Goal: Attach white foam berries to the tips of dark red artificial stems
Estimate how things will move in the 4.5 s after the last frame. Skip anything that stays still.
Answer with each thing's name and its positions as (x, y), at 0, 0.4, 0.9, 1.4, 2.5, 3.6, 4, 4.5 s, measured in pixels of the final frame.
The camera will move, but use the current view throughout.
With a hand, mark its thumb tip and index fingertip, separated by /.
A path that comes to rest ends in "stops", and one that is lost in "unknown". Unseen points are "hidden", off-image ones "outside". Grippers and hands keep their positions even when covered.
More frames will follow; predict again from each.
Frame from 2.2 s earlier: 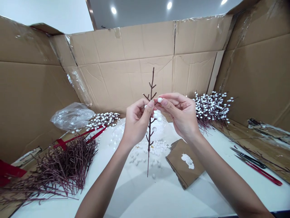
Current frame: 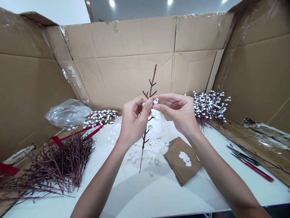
dark red branched stem: (147, 118) (148, 118) (147, 118) (145, 119) (108, 104) (46, 100) outside (34, 108)
split white foam berry: (156, 101) (157, 102) (157, 100) (162, 97) (149, 109) hidden hidden hidden
left hand: (156, 98)/(152, 112) (156, 100)/(153, 113) (156, 100)/(152, 113) (154, 99)/(151, 112) (112, 85)/(111, 96) (36, 74)/(53, 93) outside (29, 84)/(36, 101)
right hand: (154, 110)/(156, 99) (156, 106)/(156, 101) (158, 103)/(158, 100) (161, 99)/(161, 97) (149, 110)/(149, 107) (107, 112)/(110, 110) unknown

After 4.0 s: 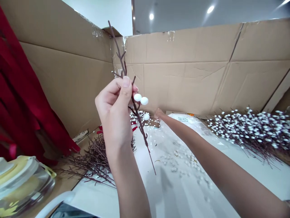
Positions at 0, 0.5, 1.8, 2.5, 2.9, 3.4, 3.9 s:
dark red branched stem: (133, 102) (151, 99) (239, 129) (241, 133) (250, 133) (250, 133) (244, 129)
small cardboard glue applicator: hidden hidden (280, 188) outside outside (279, 113) outside
left hand: (135, 77)/(139, 97) (154, 77)/(157, 94) (253, 112)/(246, 124) (261, 114)/(246, 126) (270, 114)/(254, 129) (270, 113)/(255, 128) (263, 111)/(249, 124)

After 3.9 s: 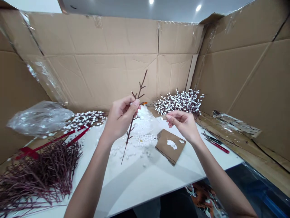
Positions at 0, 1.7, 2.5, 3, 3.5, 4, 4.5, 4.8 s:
dark red branched stem: (133, 117) (125, 106) (126, 112) (127, 115) (130, 113) (131, 110) (132, 112) (132, 115)
left hand: (141, 101)/(138, 112) (135, 106)/(131, 107) unknown
right hand: (167, 116)/(167, 118) (148, 151)/(145, 151) (138, 144)/(138, 141) (125, 151)/(130, 157) (126, 150)/(130, 157) (151, 136)/(150, 136) (149, 146)/(149, 147) (146, 120)/(147, 118)

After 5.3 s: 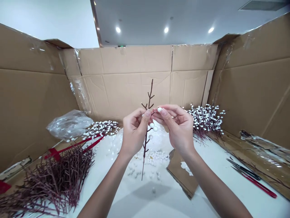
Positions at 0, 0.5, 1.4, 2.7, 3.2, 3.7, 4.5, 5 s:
dark red branched stem: (147, 129) (149, 126) (148, 124) (148, 122) (147, 122) (147, 125) (135, 124) (132, 121)
white foam berry: (159, 110) (160, 111) (157, 113) (155, 113) (153, 114) (153, 111) (137, 106) (134, 110)
left hand: (152, 111)/(153, 122) (155, 111)/(154, 122) (154, 112)/(153, 123) (153, 112)/(154, 123) (151, 112)/(154, 121) (151, 109)/(151, 120) (122, 98)/(144, 106) (132, 104)/(131, 108)
right hand: (161, 111)/(160, 109) (161, 112)/(160, 110) (158, 113)/(158, 113) (155, 113)/(154, 112) (154, 113)/(153, 112) (159, 107)/(153, 110) (133, 164)/(140, 165) (136, 153)/(146, 160)

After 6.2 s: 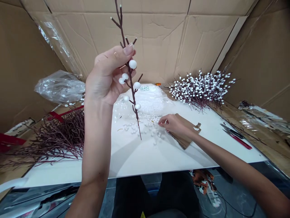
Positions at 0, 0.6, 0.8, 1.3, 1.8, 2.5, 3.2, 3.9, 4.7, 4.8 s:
dark red branched stem: (130, 74) (128, 73) (129, 75) (130, 75) (130, 76) (134, 77) (136, 81) (146, 95) stops
white foam berry: (133, 64) (132, 65) (133, 66) (135, 69) (134, 68) (138, 71) (142, 75) (152, 84) (154, 89) (154, 91)
white foam berry: hidden hidden hidden hidden hidden hidden hidden (171, 50) (167, 62) (167, 62)
left hand: (134, 44)/(128, 54) (132, 50)/(129, 59) (133, 49)/(128, 62) (138, 50)/(131, 65) (134, 50)/(133, 63) (140, 54)/(134, 67) (151, 59)/(139, 70) (159, 74)/(150, 79) (163, 79)/(153, 81) (163, 79)/(153, 82)
right hand: (161, 126)/(159, 128) (148, 130)/(147, 130) (148, 131)/(148, 129) (155, 128)/(155, 126) (162, 117)/(161, 121) (169, 118)/(166, 121) (160, 120)/(161, 119) (171, 55)/(171, 46) (166, 68)/(170, 57) (166, 68)/(170, 58)

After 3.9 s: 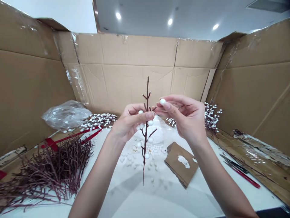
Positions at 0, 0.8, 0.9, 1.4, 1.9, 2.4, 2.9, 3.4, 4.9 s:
dark red branched stem: (146, 131) (147, 131) (147, 131) (148, 132) (149, 130) (152, 128) (155, 129) (153, 133) (146, 136)
white foam berry: (150, 122) (152, 126) (152, 127) (153, 126) (154, 124) (156, 124) (160, 125) (159, 127) (154, 130)
white foam berry: (163, 102) (161, 108) (161, 108) (161, 109) (160, 109) (162, 110) (166, 111) hidden hidden
white foam berry: hidden hidden hidden hidden hidden hidden (169, 105) (162, 109) (157, 115)
left hand: (156, 117)/(149, 118) (159, 119)/(152, 118) (159, 119)/(151, 119) (160, 120)/(152, 119) (161, 117)/(151, 119) (162, 118)/(155, 120) (167, 119)/(156, 123) (167, 121)/(159, 123) (163, 126)/(158, 127)
right hand: (163, 104)/(163, 100) (161, 111)/(162, 107) (161, 111)/(162, 107) (160, 112)/(161, 108) (159, 112)/(161, 108) (162, 114)/(164, 107) (168, 106)/(171, 100) (162, 111)/(163, 109) (159, 116)/(156, 116)

